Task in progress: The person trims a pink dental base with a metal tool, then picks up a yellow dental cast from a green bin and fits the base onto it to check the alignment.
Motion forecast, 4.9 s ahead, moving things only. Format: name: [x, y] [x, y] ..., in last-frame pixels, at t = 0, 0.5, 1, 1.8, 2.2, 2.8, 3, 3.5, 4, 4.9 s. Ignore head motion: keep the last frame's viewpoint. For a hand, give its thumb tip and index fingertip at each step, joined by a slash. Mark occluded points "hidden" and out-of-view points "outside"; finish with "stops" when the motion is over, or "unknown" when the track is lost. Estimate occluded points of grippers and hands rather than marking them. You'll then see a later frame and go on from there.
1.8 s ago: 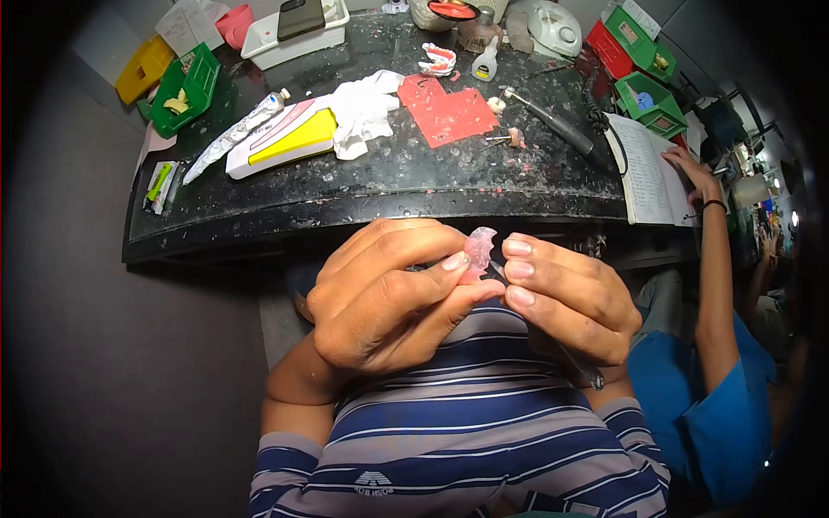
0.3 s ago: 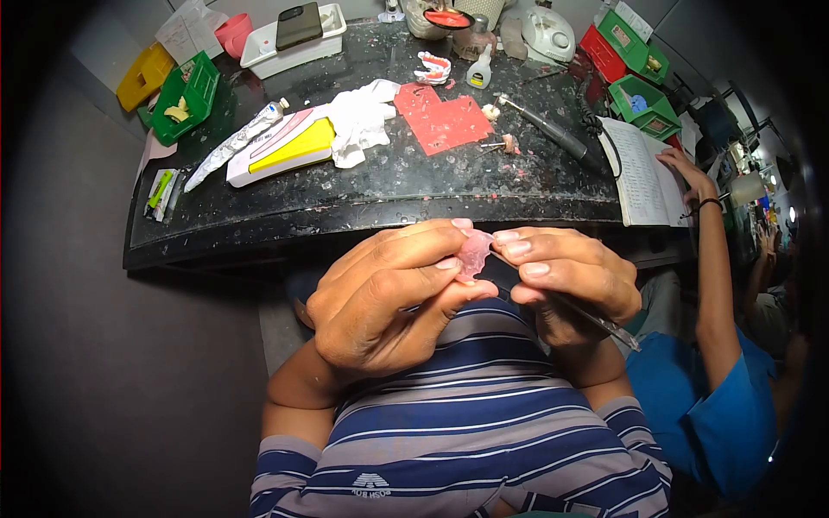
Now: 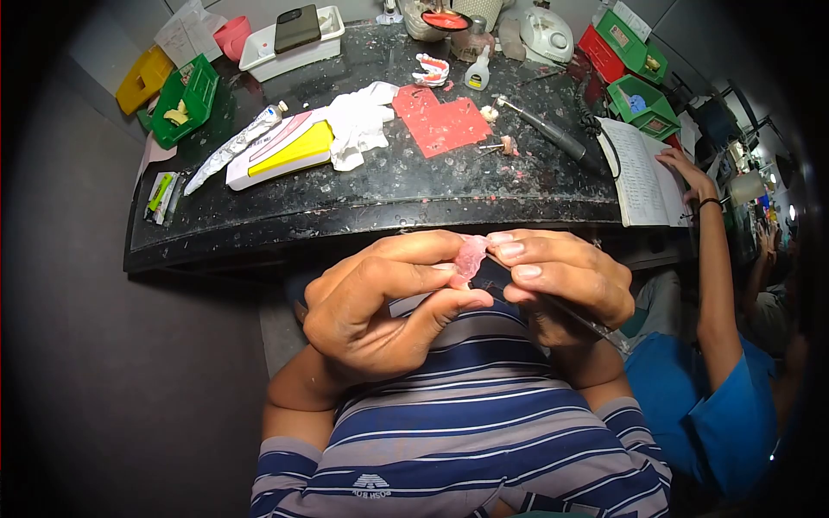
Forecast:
pink partial denture base: [469, 258] [464, 254] [466, 241] [480, 245] [477, 245] [479, 251] [476, 261] [478, 273] stops
metal scalpel: [557, 300] [536, 313] [571, 288] [583, 280] [577, 248] [585, 265] [597, 272] [573, 261] [572, 258] [570, 253]
left hand: [484, 297]/[448, 276] [477, 288]/[446, 268] [478, 266]/[458, 257] [481, 265]/[469, 242] [461, 252]/[464, 254] [470, 259]/[461, 236] [471, 274]/[463, 250] [473, 281]/[471, 275] [470, 278]/[471, 271] [471, 275]/[474, 266]
right hand: [497, 294]/[516, 268] [505, 292]/[502, 264] [515, 240]/[534, 223] [518, 249]/[525, 225] [508, 244]/[511, 215] [539, 248]/[523, 210] [551, 269]/[536, 214] [539, 263]/[525, 250] [540, 260]/[524, 248] [539, 254]/[520, 246]

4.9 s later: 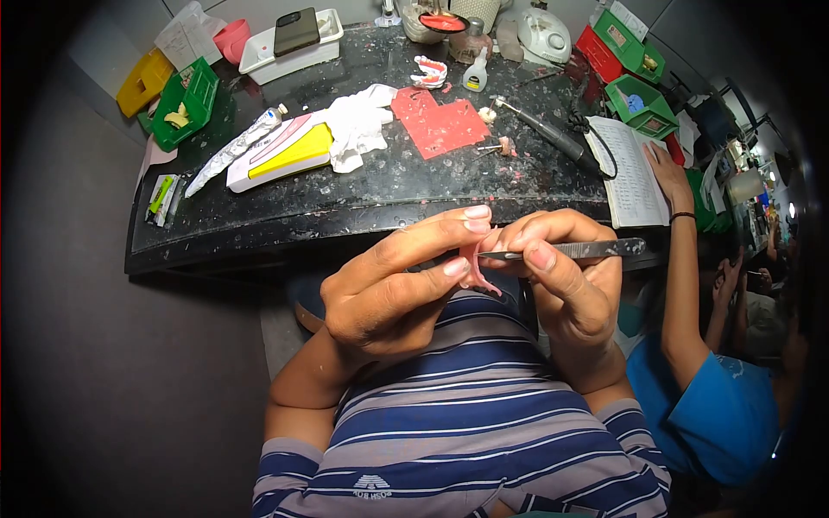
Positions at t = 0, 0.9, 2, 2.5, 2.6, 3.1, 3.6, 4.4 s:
pink partial denture base: [475, 268] [478, 264] [478, 250] [475, 277] [476, 278] [476, 275] [481, 265] [477, 267]
metal scalpel: [566, 251] [563, 282] [623, 261] [567, 244] [563, 246] [551, 240] [542, 234] [546, 234]
left hand: [469, 274]/[471, 264] [467, 263]/[470, 248] [465, 279]/[463, 204] [445, 255]/[468, 235] [449, 259]/[469, 241] [447, 262]/[471, 244] [450, 252]/[472, 236] [451, 249]/[473, 238]
right hand: [535, 253]/[517, 245] [525, 255]/[541, 237] [619, 254]/[593, 190] [574, 241]/[534, 240] [569, 240]/[530, 242] [550, 239]/[515, 244] [548, 224]/[512, 243] [546, 231]/[512, 241]

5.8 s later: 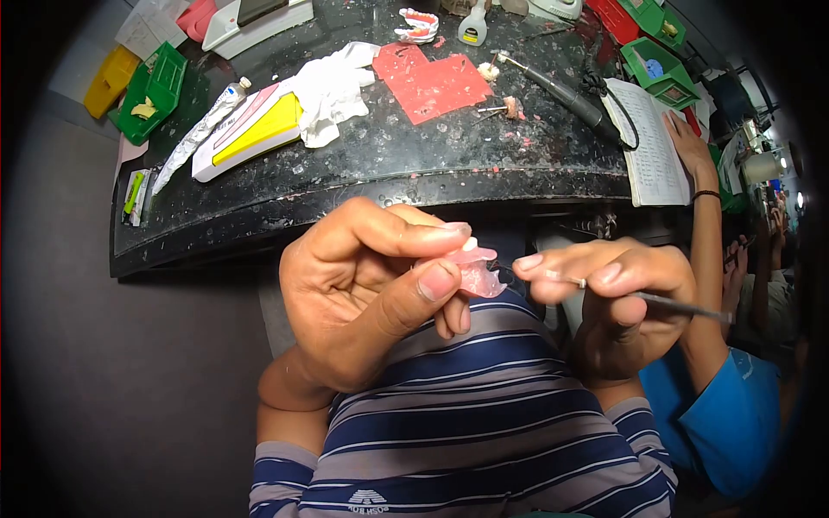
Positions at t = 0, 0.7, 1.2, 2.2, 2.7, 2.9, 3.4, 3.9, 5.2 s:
pink partial denture base: [475, 271] [473, 288] [471, 287] [473, 268] [472, 270] [476, 269] [469, 259] [470, 258] [489, 269]
metal scalpel: [635, 295] [584, 342] [600, 331] [607, 336] [611, 273] [592, 247] [569, 246] [564, 238] [571, 235]
left hand: [450, 272]/[440, 238] [435, 273]/[457, 250] [435, 266]/[460, 247] [437, 256]/[455, 233] [436, 258]/[457, 231] [439, 255]/[458, 235] [429, 245]/[450, 232] [434, 237]/[441, 243] [471, 262]/[461, 244]
right hand: [642, 325]/[603, 273] [528, 353]/[534, 318] [539, 354]/[541, 315] [593, 386]/[554, 304] [607, 285]/[573, 251] [583, 244]/[556, 234] [558, 253]/[538, 232] [555, 244]/[528, 224] [565, 231]/[527, 239]

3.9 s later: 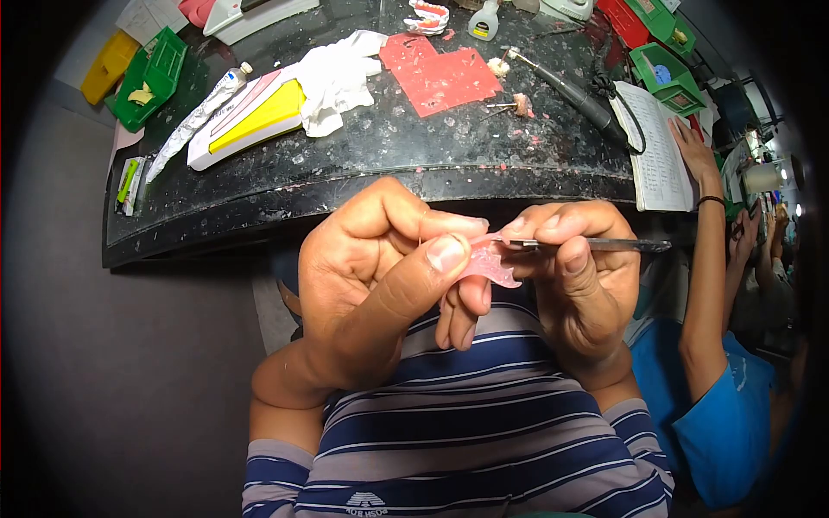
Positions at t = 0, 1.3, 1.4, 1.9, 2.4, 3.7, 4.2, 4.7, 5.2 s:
pink partial denture base: [487, 260] [506, 273] [504, 272] [499, 267] [496, 260] [493, 251] [491, 251] [487, 248] [482, 245]
metal scalpel: [583, 243] [589, 240] [595, 243] [593, 244] [596, 242] [608, 226] [606, 321] [598, 330] [605, 338]
left hand: [451, 238]/[455, 243] [488, 265]/[477, 245] [487, 264]/[475, 244] [482, 261]/[473, 242] [476, 256]/[468, 237] [465, 239]/[461, 223] [463, 242]/[456, 222] [452, 248]/[452, 217] [450, 253]/[446, 220]
right hand: [573, 249]/[546, 227] [583, 236]/[545, 242] [585, 238]/[549, 235] [579, 240]/[545, 238] [575, 237]/[542, 229] [625, 217]/[569, 243] [573, 348]/[565, 285] [564, 355]/[546, 298] [567, 353]/[551, 296]

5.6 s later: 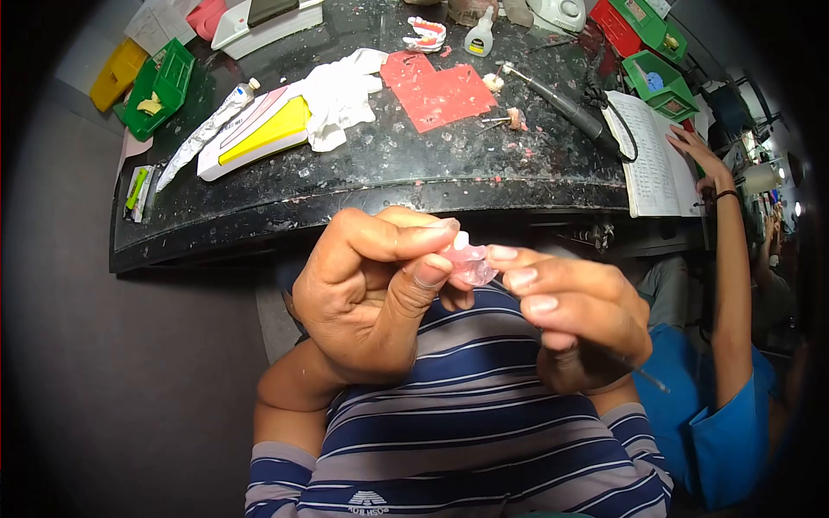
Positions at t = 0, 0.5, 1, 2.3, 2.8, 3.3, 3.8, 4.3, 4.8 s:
pink partial denture base: [469, 262] [469, 262] [468, 263] [466, 272] [465, 252] [480, 244] [478, 241] [473, 237] [468, 244]
metal scalpel: [580, 333] [559, 359] [556, 364] [580, 348] [614, 327] [587, 347] [603, 307] [581, 322] [580, 326]
left hand: [438, 267]/[433, 237] [438, 269]/[428, 238] [439, 271]/[426, 243] [457, 278]/[423, 252] [435, 264]/[418, 220] [443, 259]/[450, 201] [443, 259]/[445, 212] [437, 245]/[455, 188] [444, 270]/[464, 204]
right hand: [528, 334]/[527, 303] [512, 334]/[510, 318] [507, 338]/[504, 317] [513, 334]/[516, 310] [584, 352]/[559, 284] [543, 363]/[518, 266] [575, 335]/[556, 242] [534, 326]/[543, 269] [517, 332]/[515, 276]

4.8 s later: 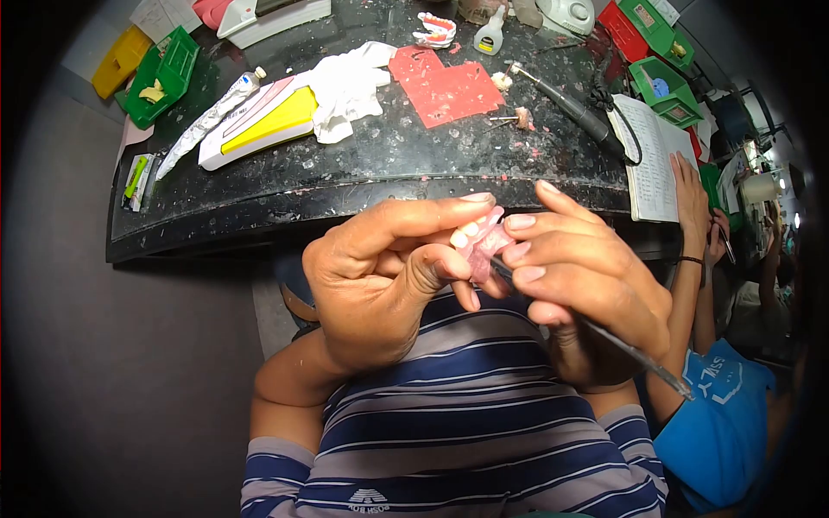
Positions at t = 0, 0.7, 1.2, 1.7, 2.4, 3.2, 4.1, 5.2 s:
pink partial denture base: [482, 241] [478, 234] [458, 206] [444, 195] [452, 241] [440, 272] [453, 247] [459, 246]
metal scalpel: [591, 326] [572, 361] [548, 346] [544, 339] [556, 332] [539, 374] [536, 360] [553, 355]
left hand: [457, 266]/[477, 201] [457, 250]/[464, 190] [438, 207]/[435, 173] [424, 202]/[421, 152] [438, 273]/[418, 199] [461, 375]/[419, 246] [434, 277]/[427, 186] [446, 268]/[444, 183]
right hand: [529, 331]/[528, 275] [507, 372]/[505, 325] [484, 340]/[480, 252] [479, 316]/[472, 235] [528, 362]/[535, 303] [489, 358]/[498, 337] [505, 316]/[508, 311] [506, 330]/[511, 309]

